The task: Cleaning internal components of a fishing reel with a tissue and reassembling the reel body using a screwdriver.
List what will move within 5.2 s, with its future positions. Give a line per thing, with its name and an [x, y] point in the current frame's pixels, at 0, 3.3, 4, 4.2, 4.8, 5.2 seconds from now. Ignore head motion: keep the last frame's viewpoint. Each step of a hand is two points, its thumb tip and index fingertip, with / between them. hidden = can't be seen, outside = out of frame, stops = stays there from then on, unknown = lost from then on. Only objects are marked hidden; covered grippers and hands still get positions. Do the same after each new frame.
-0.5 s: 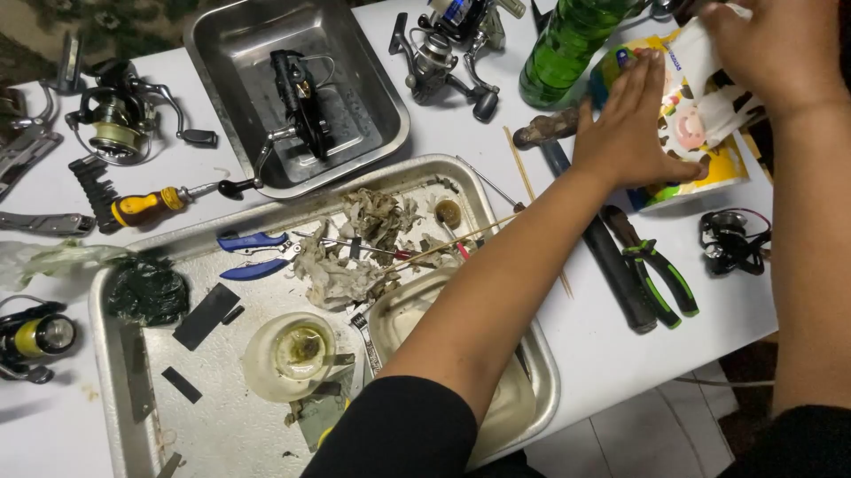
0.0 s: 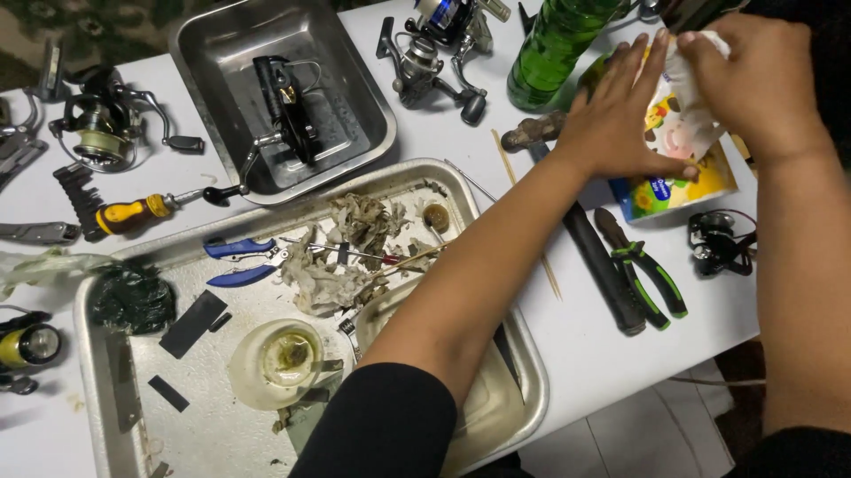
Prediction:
black spinning reel with blue line: [286, 109] [291, 82] outside outside outside outside
white tissue: [691, 82] [445, 10] [87, 117] [13, 44] outside outside
left hand: [689, 175]/[657, 37] [310, 106]/[249, 57] [39, 54]/outside outside outside outside
right hand: [695, 43]/[705, 43] outside [125, 140]/[57, 71] [56, 92]/outside [32, 37]/outside outside

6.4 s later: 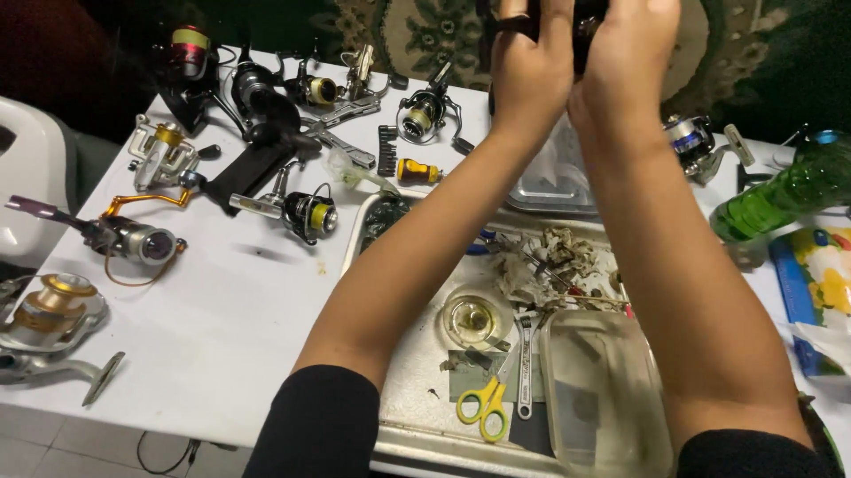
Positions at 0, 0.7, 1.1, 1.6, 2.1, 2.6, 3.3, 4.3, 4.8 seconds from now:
black spinning reel with blue line: [574, 24] [564, 30] [576, 37] [561, 41] [561, 53] [566, 40] [562, 35] [559, 48] [583, 34]
white tissue: hidden [565, 95] [579, 107] [645, 19] [602, 36] outside [569, 115] [531, 144] [570, 113]
left hand: outside outside/[539, 8] outside/[576, 15] outside/[582, 8] [563, 14]/outside [527, 18]/[547, 5] [520, 7]/[551, 57] [528, 13]/[559, 32] [564, 19]/[568, 7]

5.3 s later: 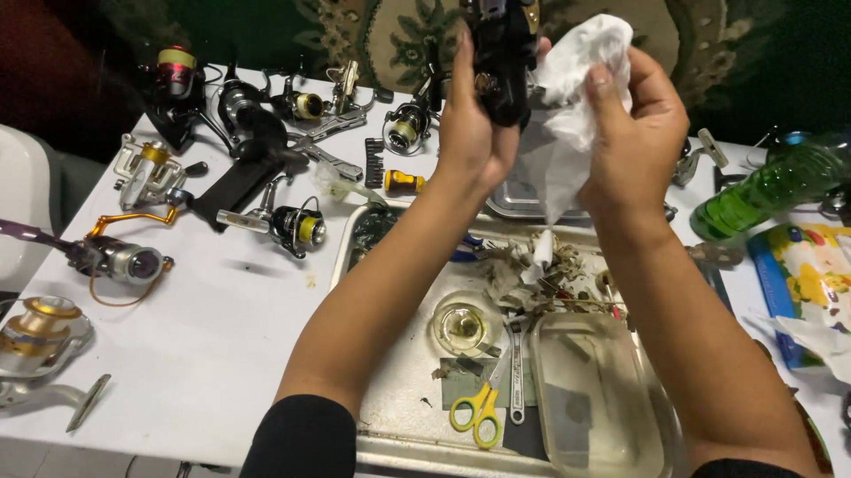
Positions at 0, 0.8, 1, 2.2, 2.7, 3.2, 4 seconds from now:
black spinning reel with blue line: [503, 56] [523, 99] [514, 133] [483, 190] [481, 189] [495, 201] [509, 203]
white tissue: [574, 86] [705, 190] [727, 301] [629, 269] stops
left hand: [460, 43]/[513, 26] [489, 64]/[516, 58] [512, 90]/[525, 108] [488, 161]/[497, 158] [484, 157]/[493, 154] [499, 174]/[510, 170] [503, 188]/[515, 168]
right hand: [587, 82]/[589, 64] [733, 155]/[715, 152] [706, 243]/[688, 218] [545, 192]/[551, 183] [541, 191]/[547, 175] [552, 202]/[559, 203] [574, 192]/[577, 229]

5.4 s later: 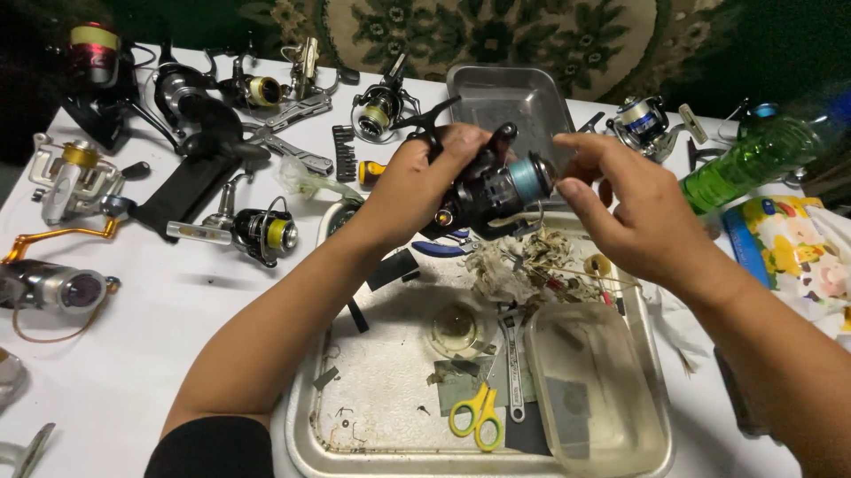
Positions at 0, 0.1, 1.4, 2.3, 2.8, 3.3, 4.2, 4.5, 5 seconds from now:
black spinning reel with blue line: [489, 190] [479, 163] [478, 72] [577, 156] [604, 187] [689, 163] [738, 116] [699, 125] [629, 140]
left hand: [473, 141]/[503, 156] [442, 112]/[481, 122] [486, 98]/[470, 43] [502, 218]/[535, 185] [547, 195]/[557, 176] [513, 203]/[506, 169] [508, 186]/[527, 153] [533, 224]/[545, 194] [543, 238]/[575, 178]
right hand: [566, 191]/[560, 148] [564, 185]/[562, 145] [454, 119]/[467, 85] [627, 163]/[625, 141] [711, 163]/[706, 229] [821, 211]/[770, 278] outside/[823, 241] [832, 179]/[779, 236] [708, 185]/[692, 234]

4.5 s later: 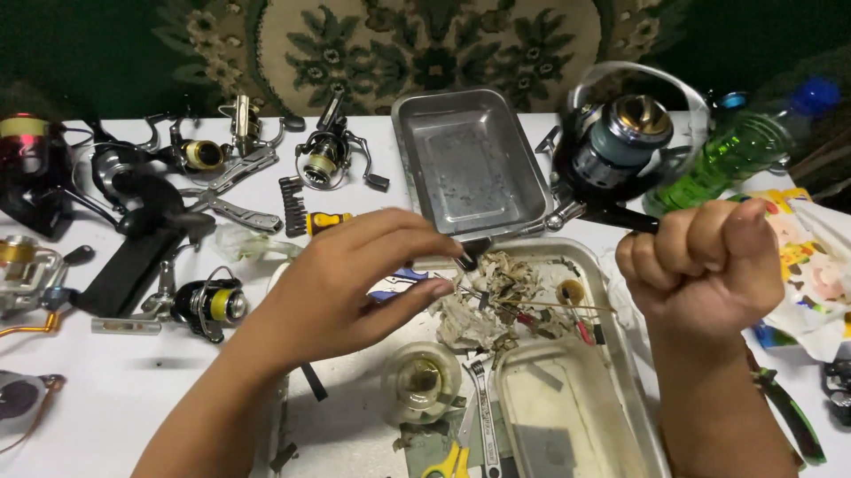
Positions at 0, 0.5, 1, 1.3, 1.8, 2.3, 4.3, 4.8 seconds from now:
black spinning reel with blue line: [606, 162] [543, 178] [565, 174] [549, 193] [584, 183] [590, 191] hidden hidden
left hand: [445, 290]/[452, 256] [469, 295]/[484, 233] [444, 287]/[437, 275] [471, 224]/[505, 195] [476, 199]/[475, 184] [480, 322]/[490, 296] [258, 332]/[247, 263] [265, 341]/[257, 268]
right hand: [763, 209]/[722, 269] [638, 217]/[633, 269] [660, 192]/[649, 255] [642, 196]/[634, 252] [724, 205]/[689, 267] [713, 239]/[678, 292] unknown

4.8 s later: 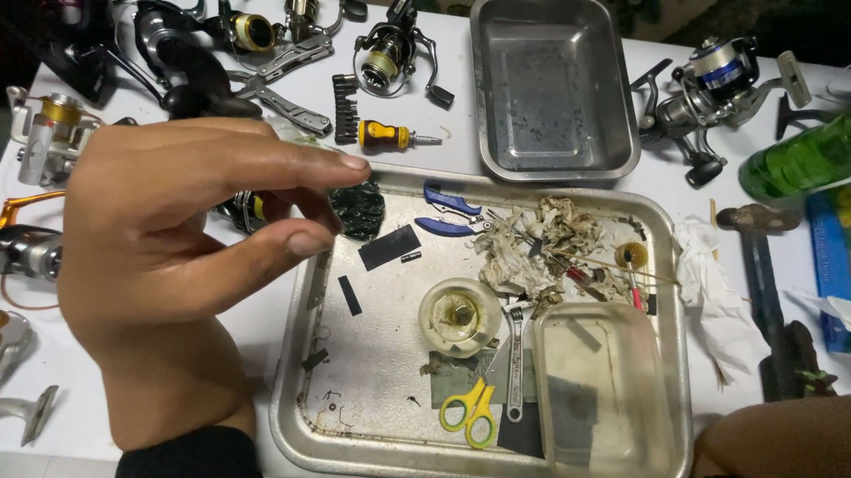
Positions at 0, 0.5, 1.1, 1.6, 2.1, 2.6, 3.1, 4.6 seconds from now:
black spinning reel with blue line: hidden outside [686, 148] [624, 166] [643, 159] [633, 145] [614, 138] [580, 114]
left hand: [348, 257]/[346, 170] [473, 303]/[489, 243] [576, 300]/[594, 279] [536, 316]/[546, 296] [549, 270]/[564, 256] [543, 224]/[577, 195] [519, 154]/[533, 132] [513, 189]/[529, 171]

